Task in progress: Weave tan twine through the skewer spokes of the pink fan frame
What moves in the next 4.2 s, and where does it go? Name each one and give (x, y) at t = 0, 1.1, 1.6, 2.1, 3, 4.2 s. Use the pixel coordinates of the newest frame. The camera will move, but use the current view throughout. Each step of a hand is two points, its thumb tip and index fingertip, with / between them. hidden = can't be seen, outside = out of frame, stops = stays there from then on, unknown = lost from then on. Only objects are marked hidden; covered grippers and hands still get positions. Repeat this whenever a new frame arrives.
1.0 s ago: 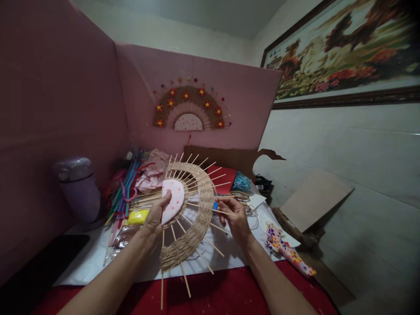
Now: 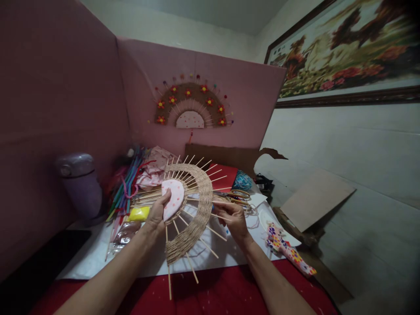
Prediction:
right hand: (215, 208)/(212, 203) (216, 203)/(216, 204) (221, 202)/(219, 202) (217, 204)/(217, 207) (216, 205)/(215, 205) (220, 200)/(216, 202)

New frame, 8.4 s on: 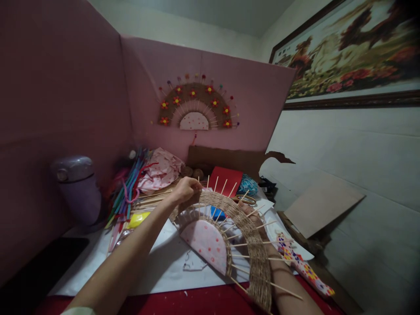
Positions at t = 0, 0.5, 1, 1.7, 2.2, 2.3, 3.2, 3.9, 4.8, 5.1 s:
left hand: (197, 191)/(202, 190) (194, 192)/(199, 192) (218, 192)/(220, 190) (234, 211)/(233, 206) (231, 210)/(232, 206) (231, 209)/(232, 204) (228, 207)/(229, 204) (229, 208)/(230, 204) (233, 211)/(235, 207) (229, 208)/(230, 203)

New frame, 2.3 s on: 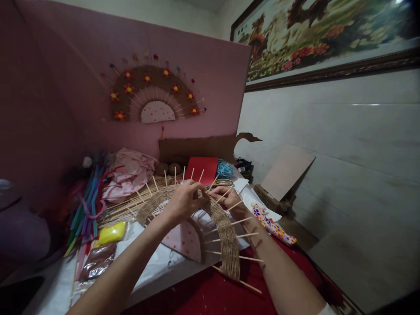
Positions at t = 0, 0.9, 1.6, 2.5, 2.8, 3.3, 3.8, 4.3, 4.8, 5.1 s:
left hand: (206, 199)/(207, 194) (204, 197)/(205, 194) (205, 198)/(206, 194) (209, 200)/(210, 195) (205, 198)/(206, 192) (204, 197)/(205, 194) (210, 200)/(215, 199) (211, 198)/(212, 203) stops
right hand: (210, 194)/(210, 197) (216, 194)/(209, 189) (221, 186)/(220, 189) (227, 189)/(228, 192) (223, 196)/(224, 199) (219, 198)/(220, 202) (218, 198)/(218, 201) (216, 200)/(215, 202) (221, 190)/(220, 192) (215, 201)/(212, 200)

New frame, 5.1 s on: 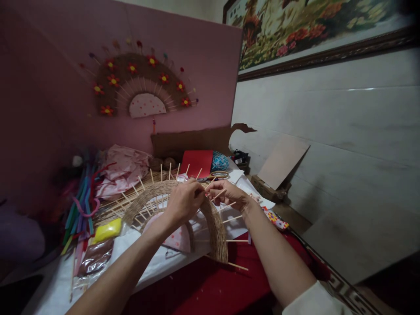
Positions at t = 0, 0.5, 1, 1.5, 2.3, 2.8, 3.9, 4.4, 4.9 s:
pink fan frame with skewer spokes and woven twine: (184, 219) (185, 219) (184, 220) (184, 219) (185, 222) (184, 221) (174, 217) stops
floral patterned hot glue gun: (272, 217) (272, 217) (272, 217) (272, 217) (272, 217) (272, 217) (258, 210) (247, 211) (248, 214)
left hand: (202, 192)/(203, 195) (203, 195)/(206, 191) (183, 182)/(194, 180) (200, 191)/(206, 189) (202, 194)/(209, 197) (201, 195)/(206, 197) (195, 190)/(198, 193) stops
right hand: (207, 193)/(206, 193) (208, 194)/(209, 193) (209, 195)/(208, 193) (210, 194)/(209, 192) (209, 201)/(208, 196) (212, 202)/(209, 196) (264, 224)/(259, 208) (253, 219)/(250, 212) (255, 221)/(256, 214)

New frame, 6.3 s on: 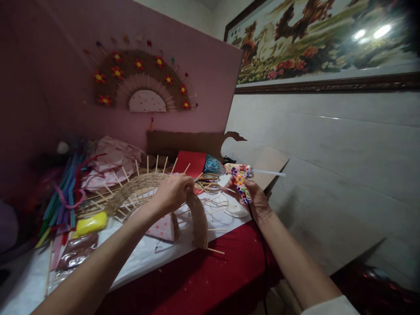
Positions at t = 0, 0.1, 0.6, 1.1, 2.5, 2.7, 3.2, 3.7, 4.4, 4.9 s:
floral patterned hot glue gun: (240, 178) (243, 179) (228, 200) (219, 197) (217, 194) stops
right hand: (244, 178)/(232, 178) (247, 182)/(235, 181) (225, 206)/(222, 228) (216, 202)/(219, 228) (214, 199)/(219, 227) (215, 199)/(219, 226) (216, 201)/(222, 230) stops

